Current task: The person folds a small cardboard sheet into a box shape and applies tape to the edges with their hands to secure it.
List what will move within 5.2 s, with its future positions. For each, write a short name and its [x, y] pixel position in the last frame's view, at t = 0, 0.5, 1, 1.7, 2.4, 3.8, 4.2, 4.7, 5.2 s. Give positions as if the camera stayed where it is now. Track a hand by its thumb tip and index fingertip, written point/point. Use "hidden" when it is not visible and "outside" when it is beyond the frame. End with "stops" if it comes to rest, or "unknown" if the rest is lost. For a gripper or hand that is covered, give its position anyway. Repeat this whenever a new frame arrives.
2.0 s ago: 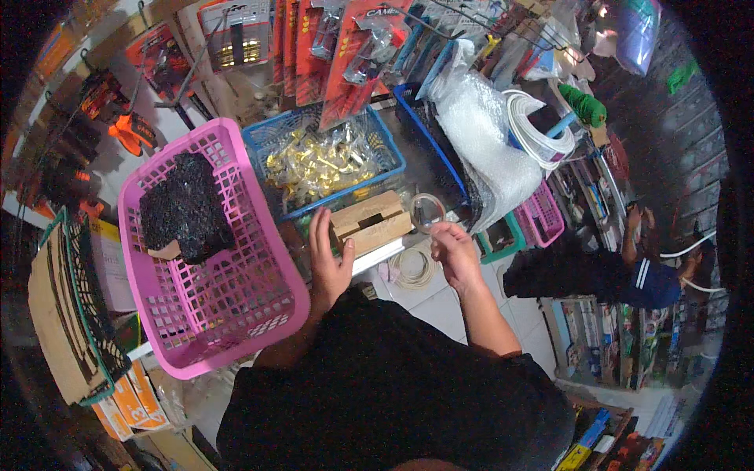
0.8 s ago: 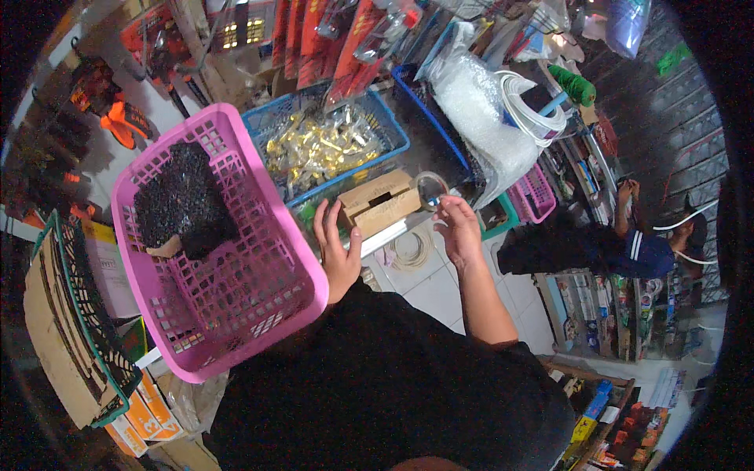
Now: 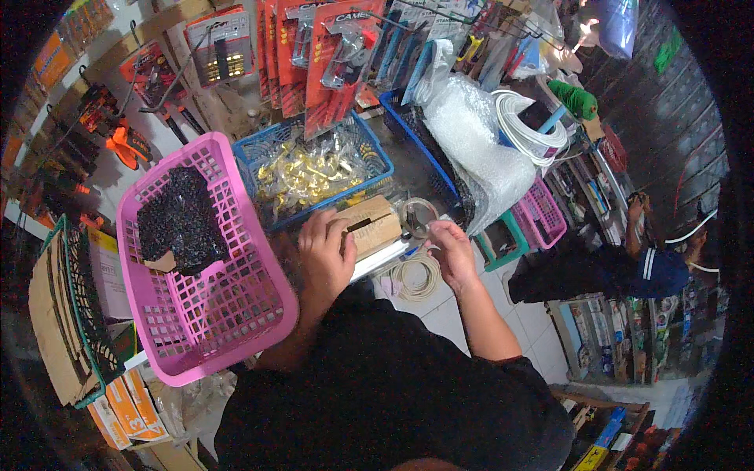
small brown cardboard box: [368, 227] [369, 225] [371, 223] [375, 240] [367, 246] [365, 237] stops
strip of clear tape: [425, 234] [405, 224] [402, 230] [415, 230] [430, 229] [440, 238] [437, 239] [406, 237] [396, 235]
left hand: [348, 236]/[344, 221] [362, 235]/[355, 218] [380, 241]/[366, 213] [376, 274]/[350, 232] [365, 284]/[343, 242] [369, 268]/[330, 229] [368, 267]/[347, 231] [354, 247]/[344, 224] [357, 248]/[350, 231]
right hand: [435, 226]/[433, 225] [417, 217]/[414, 217] [414, 223]/[411, 221] [425, 222]/[422, 222] [451, 223]/[444, 225] [461, 229]/[455, 230] [451, 234]/[445, 234] [420, 230]/[415, 230] [409, 226]/[406, 226]

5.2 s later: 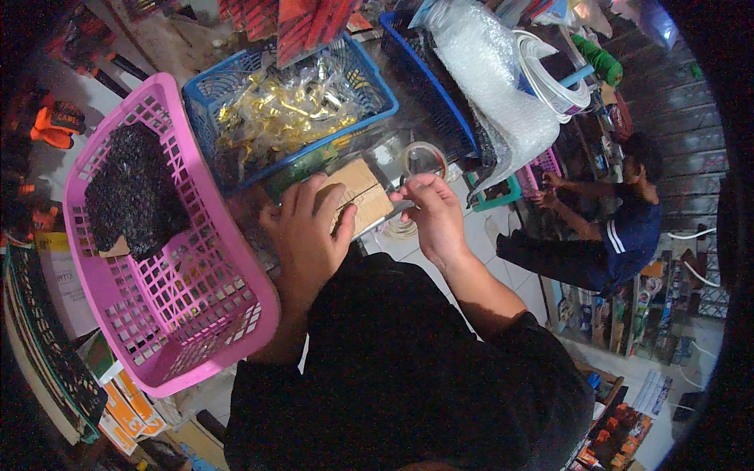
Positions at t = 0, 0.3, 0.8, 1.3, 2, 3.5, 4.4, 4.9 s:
small brown cardboard box: [355, 199] [356, 199] [356, 199] [353, 200] [340, 206] [337, 210] [326, 204] [346, 219]
strip of clear tape: [398, 192] [392, 191] [385, 189] [380, 191] [389, 191] [455, 173] [450, 173] hidden
left hand: [349, 210]/[340, 189] [348, 212]/[338, 188] [348, 212]/[340, 185] [350, 212]/[339, 188] [312, 229]/[305, 190] [306, 217]/[293, 194] [290, 207]/[267, 197] [328, 245]/[321, 219]
right hand: [415, 182]/[412, 182] [404, 183]/[401, 182] [393, 184]/[388, 184] [386, 185]/[383, 188] [396, 195]/[394, 193] [461, 178]/[458, 179] [452, 177]/[445, 186] [378, 230]/[370, 216]

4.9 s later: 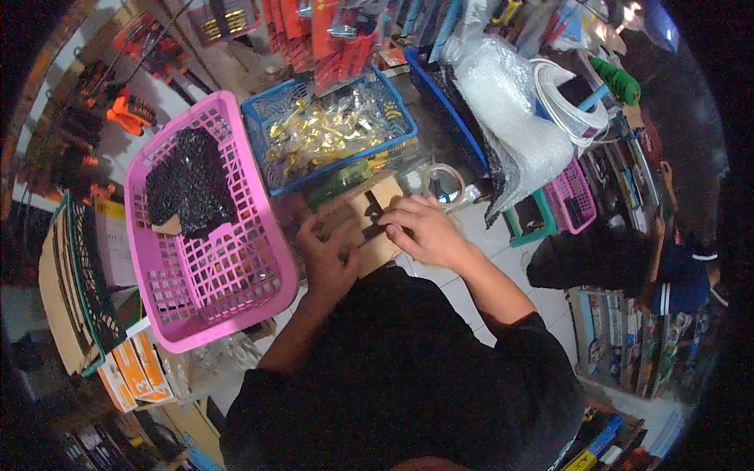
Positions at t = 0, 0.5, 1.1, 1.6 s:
small brown cardboard box: [368, 224] [373, 212] [379, 211] [371, 210]
left hand: [351, 246]/[347, 222] [365, 235]/[357, 207] [339, 238]/[336, 207] [343, 236]/[329, 192]
right hand: [393, 234]/[388, 222] [412, 203]/[410, 190] [422, 200]/[419, 184] [352, 145]/[352, 137]

